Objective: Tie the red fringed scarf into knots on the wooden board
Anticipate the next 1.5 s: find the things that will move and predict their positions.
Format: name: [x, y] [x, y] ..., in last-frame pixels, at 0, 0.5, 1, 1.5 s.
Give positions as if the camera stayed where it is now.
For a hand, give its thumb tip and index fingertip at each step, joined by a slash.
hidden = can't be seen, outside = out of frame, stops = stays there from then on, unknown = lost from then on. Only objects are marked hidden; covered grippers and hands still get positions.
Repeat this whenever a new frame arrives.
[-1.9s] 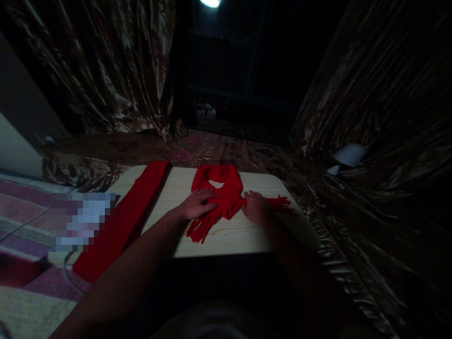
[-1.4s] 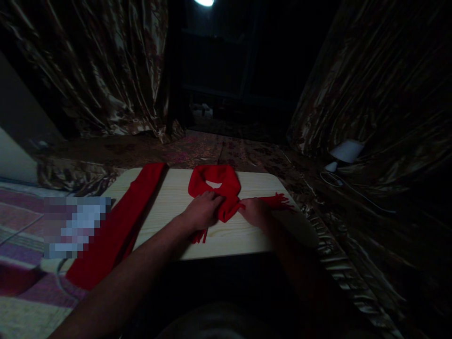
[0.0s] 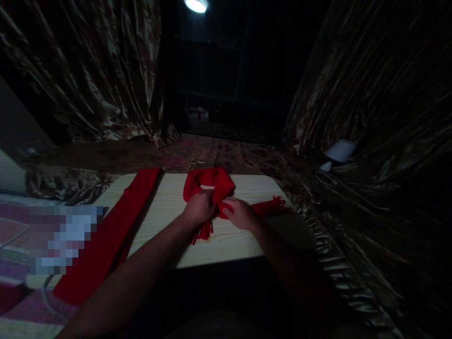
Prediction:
red fringed scarf: [218, 197] [215, 187] [213, 192] [212, 192]
left hand: [213, 203]/[213, 199] [208, 191]/[208, 186] [201, 182]/[201, 177] [201, 182]/[200, 178]
right hand: [224, 208]/[218, 202] [220, 197]/[223, 200] [217, 186]/[213, 190] [220, 204]/[221, 198]

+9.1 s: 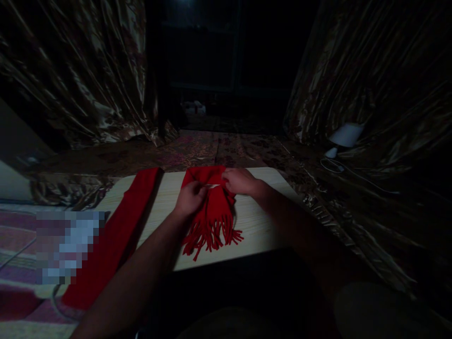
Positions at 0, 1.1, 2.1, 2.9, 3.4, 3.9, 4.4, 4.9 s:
left hand: [206, 189]/[206, 186] [212, 189]/[212, 187] [189, 188]/[188, 190] [177, 193]/[179, 194] [194, 188]/[195, 188] [216, 184]/[210, 190] [218, 185]/[211, 193] [222, 194]/[208, 195]
right hand: [227, 183]/[224, 182] [222, 202]/[215, 191] [244, 212]/[248, 208] [242, 189]/[242, 190] stops

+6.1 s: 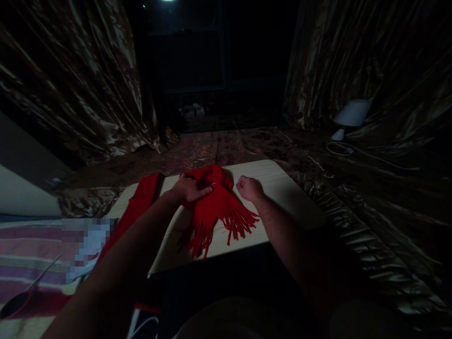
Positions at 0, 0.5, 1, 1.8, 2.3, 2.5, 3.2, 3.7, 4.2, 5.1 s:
red fringed scarf: [215, 201] [213, 200] [211, 200] [212, 198] [212, 198] [212, 198] [212, 198] [212, 198] [212, 197] [205, 196]

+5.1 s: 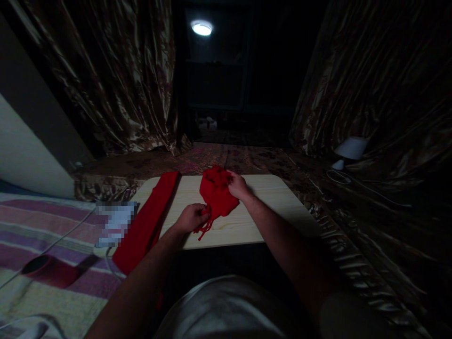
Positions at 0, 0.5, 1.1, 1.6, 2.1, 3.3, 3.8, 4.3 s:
red fringed scarf: [219, 196] [218, 197] [218, 198] [222, 193] [221, 193] [226, 196] [227, 194] [232, 193]
left hand: [209, 215]/[205, 219] [210, 213]/[206, 216] [208, 207]/[209, 209] [208, 210]/[206, 208] [204, 210]/[202, 208] [190, 204]/[192, 196] [185, 199]/[186, 193] [182, 196]/[182, 191]
right hand: [229, 181]/[224, 172] [229, 187]/[231, 177] [225, 204]/[220, 204] [216, 208]/[209, 209] [215, 210]/[217, 208] [242, 190]/[243, 178] [250, 185]/[247, 183] [268, 179]/[273, 167]

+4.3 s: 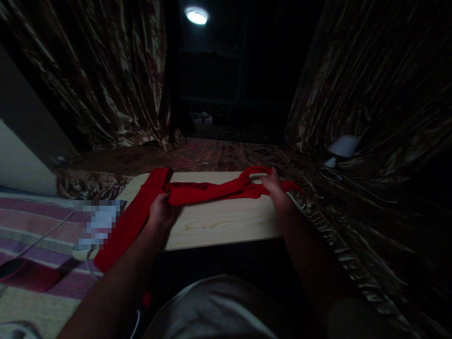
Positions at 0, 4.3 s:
red fringed scarf: [225, 190] [210, 179]

